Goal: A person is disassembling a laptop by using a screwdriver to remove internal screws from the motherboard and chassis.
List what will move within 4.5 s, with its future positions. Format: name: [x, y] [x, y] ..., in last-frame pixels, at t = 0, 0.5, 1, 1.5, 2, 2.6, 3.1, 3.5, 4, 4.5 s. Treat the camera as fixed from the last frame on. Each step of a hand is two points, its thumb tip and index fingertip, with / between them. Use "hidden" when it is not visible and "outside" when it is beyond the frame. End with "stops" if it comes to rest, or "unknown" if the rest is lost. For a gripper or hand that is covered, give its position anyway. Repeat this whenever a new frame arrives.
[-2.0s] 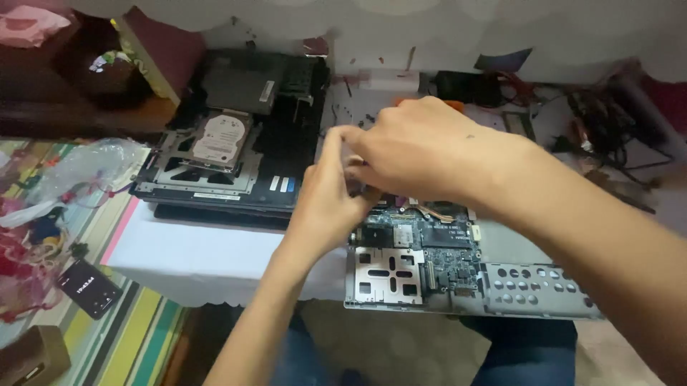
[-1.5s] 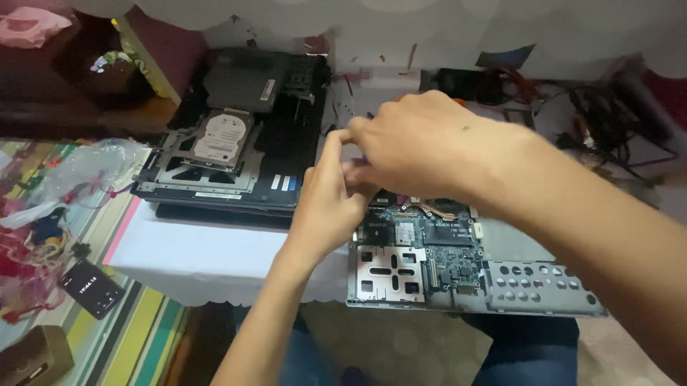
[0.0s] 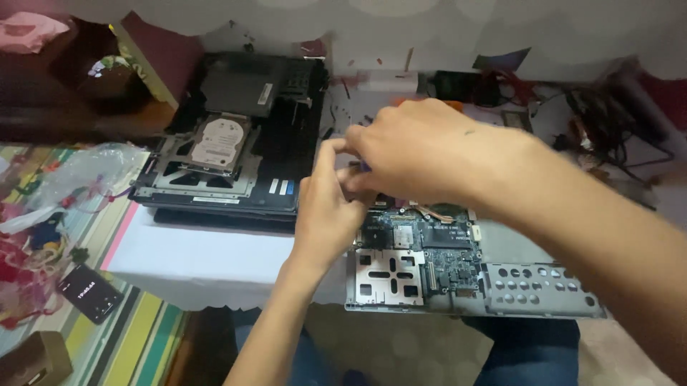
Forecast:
blue-handled screwdriver: [363, 167] [366, 166] [356, 169] hidden hidden [373, 177] [367, 183] [365, 194] [406, 176] [430, 107]
left hand: [368, 192]/[358, 157] [371, 195]/[366, 149] [369, 194]/[351, 146] [368, 197]/[357, 149] [371, 187]/[360, 154] [350, 226]/[339, 180] [363, 248]/[344, 215] [364, 249]/[345, 218] [358, 245]/[347, 217] [346, 117]/[339, 93]
right hand: [351, 178]/[373, 163] [377, 170]/[400, 178] [339, 171]/[391, 170] [341, 170]/[386, 172] [350, 161]/[397, 172] [371, 181]/[384, 162] [358, 180]/[386, 172] [350, 169]/[384, 163] [383, 184]/[384, 191] [415, 107]/[417, 101]

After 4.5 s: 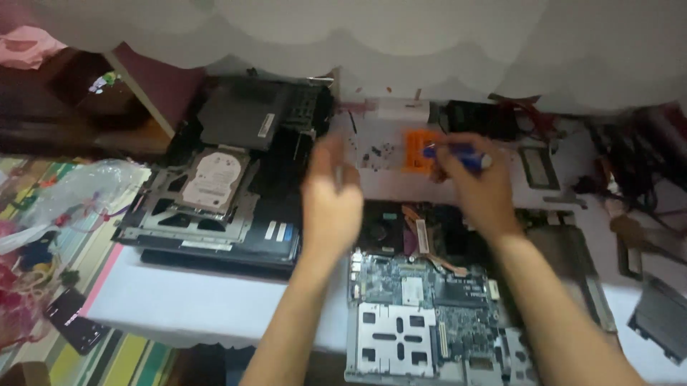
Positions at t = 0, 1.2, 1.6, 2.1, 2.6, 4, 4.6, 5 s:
blue-handled screwdriver: [445, 154] [441, 160] [461, 150] [461, 149] [467, 147] [466, 147] [401, 201] [371, 207]
tiny screw: hidden hidden [408, 144] [393, 142] [398, 141] [412, 143] [362, 257] hidden
left hand: [352, 168]/[345, 139] [353, 137]/[342, 115] [387, 156]/[382, 136] [386, 144]/[388, 137] [397, 142]/[395, 135] [412, 143]/[410, 130] [379, 226]/[384, 204] [362, 249]/[368, 239]
right hand: [428, 155]/[431, 146] [429, 159]/[431, 150] [469, 140]/[459, 142] [473, 137]/[458, 140] [487, 135]/[474, 139] [485, 131]/[485, 149] [378, 205]/[387, 223] [348, 216]/[376, 226]

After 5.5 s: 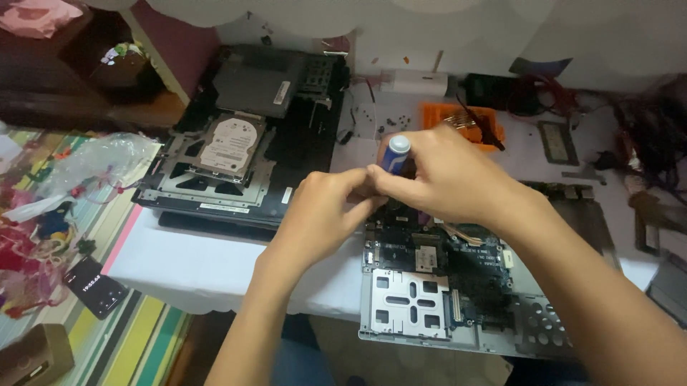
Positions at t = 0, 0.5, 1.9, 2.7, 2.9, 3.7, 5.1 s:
blue-handled screwdriver: [393, 163] [390, 162] [503, 163] [572, 219] [549, 236] [524, 239] [504, 239]
left hand: [379, 202]/[383, 196] [376, 201]/[383, 192] [408, 192]/[417, 188] [426, 223]/[442, 215] [448, 230]/[462, 227] [446, 239]/[458, 234] [530, 276]/[512, 210]
right hand: [371, 175]/[405, 187] [369, 177]/[401, 188] [482, 161]/[482, 179] [551, 208]/[557, 233] [524, 234]/[523, 255] [500, 237]/[512, 257] [491, 265]/[497, 228]

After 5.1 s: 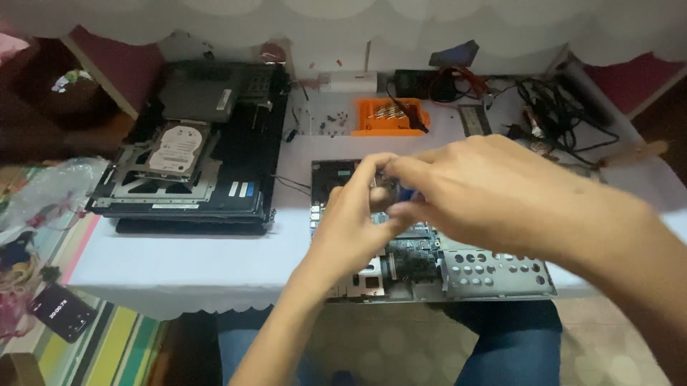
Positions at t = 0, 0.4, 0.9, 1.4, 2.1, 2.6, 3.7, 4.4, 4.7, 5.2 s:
blue-handled screwdriver: [405, 192] [398, 199] [400, 199] [401, 199] [406, 203] [445, 163] [376, 114] [376, 111] [388, 106] [392, 105]
left hand: [417, 213]/[404, 166] [418, 216]/[404, 184] [386, 234]/[405, 191] [400, 224]/[404, 195] [395, 234]/[412, 217] [347, 190]/[351, 150] [305, 123]/[290, 101] [319, 125]/[310, 100] [334, 125]/[330, 110] [331, 110]/[332, 102]
right hand: [394, 213]/[402, 185] [391, 223]/[398, 202] [376, 214]/[419, 195] [384, 208]/[418, 198] [393, 212]/[433, 210] [445, 157]/[445, 159] [361, 115]/[365, 107] [368, 110]/[371, 110] [396, 93]/[391, 105] [405, 88]/[402, 100]

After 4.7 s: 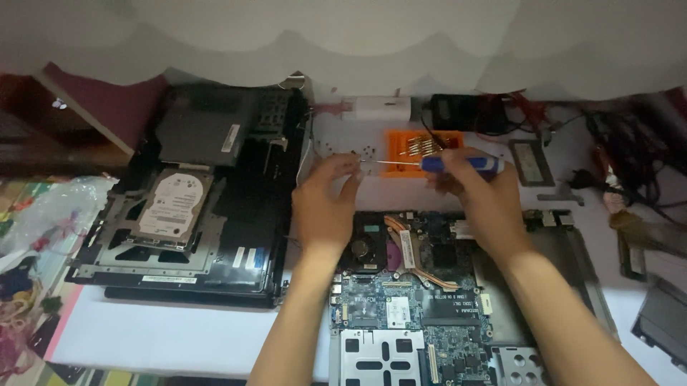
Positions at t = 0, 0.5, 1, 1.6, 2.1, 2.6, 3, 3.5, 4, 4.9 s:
blue-handled screwdriver: [435, 164] [440, 163] [446, 160] [456, 165] [445, 219] [345, 304] [340, 308] [338, 308] [337, 311] [414, 311]
tiny screw: [360, 161] [362, 161] [367, 158] [352, 208] [336, 263] hidden hidden hidden hidden [336, 348]
left hand: [362, 175]/[358, 157] [360, 163]/[361, 152] [362, 164]/[370, 151] [367, 175]/[376, 159] [340, 292]/[315, 203] [339, 345]/[350, 332] [338, 343]/[348, 331] [340, 345]/[350, 329] [338, 343]/[344, 332] [342, 352]/[340, 336]
right hand: [447, 150]/[437, 161] [460, 144]/[453, 157] [471, 142]/[460, 155] [479, 144]/[463, 152] [444, 194]/[443, 207] [314, 323]/[347, 335] [312, 326]/[345, 340] [309, 329]/[345, 340] [307, 331]/[343, 343] [393, 293]/[401, 302]

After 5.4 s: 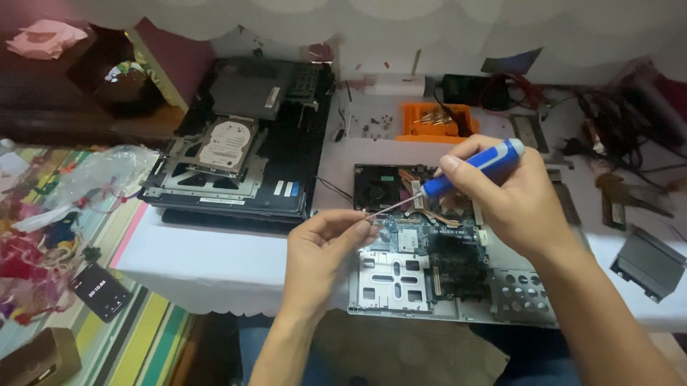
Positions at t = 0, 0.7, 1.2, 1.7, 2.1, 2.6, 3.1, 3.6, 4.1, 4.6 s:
blue-handled screwdriver: [444, 183] [439, 187] [388, 194] [385, 194] [384, 194] [385, 193] [386, 193] [386, 192] [378, 193] [371, 204]
left hand: [368, 229]/[367, 216] [380, 232]/[362, 176] [372, 228]/[378, 222] [370, 229]/[376, 223] [365, 230]/[375, 225] [366, 231]/[374, 222] [371, 228]/[376, 222] [370, 228]/[376, 223] [387, 229]/[367, 185] [379, 228]/[368, 174]
right hand: [443, 162]/[436, 178] [425, 178]/[425, 187] [365, 203]/[382, 219] [362, 205]/[378, 218] [358, 204]/[376, 217] [361, 205]/[379, 219] [363, 204]/[380, 216] [365, 206]/[381, 219] [344, 210]/[377, 219] [367, 217]/[368, 201]

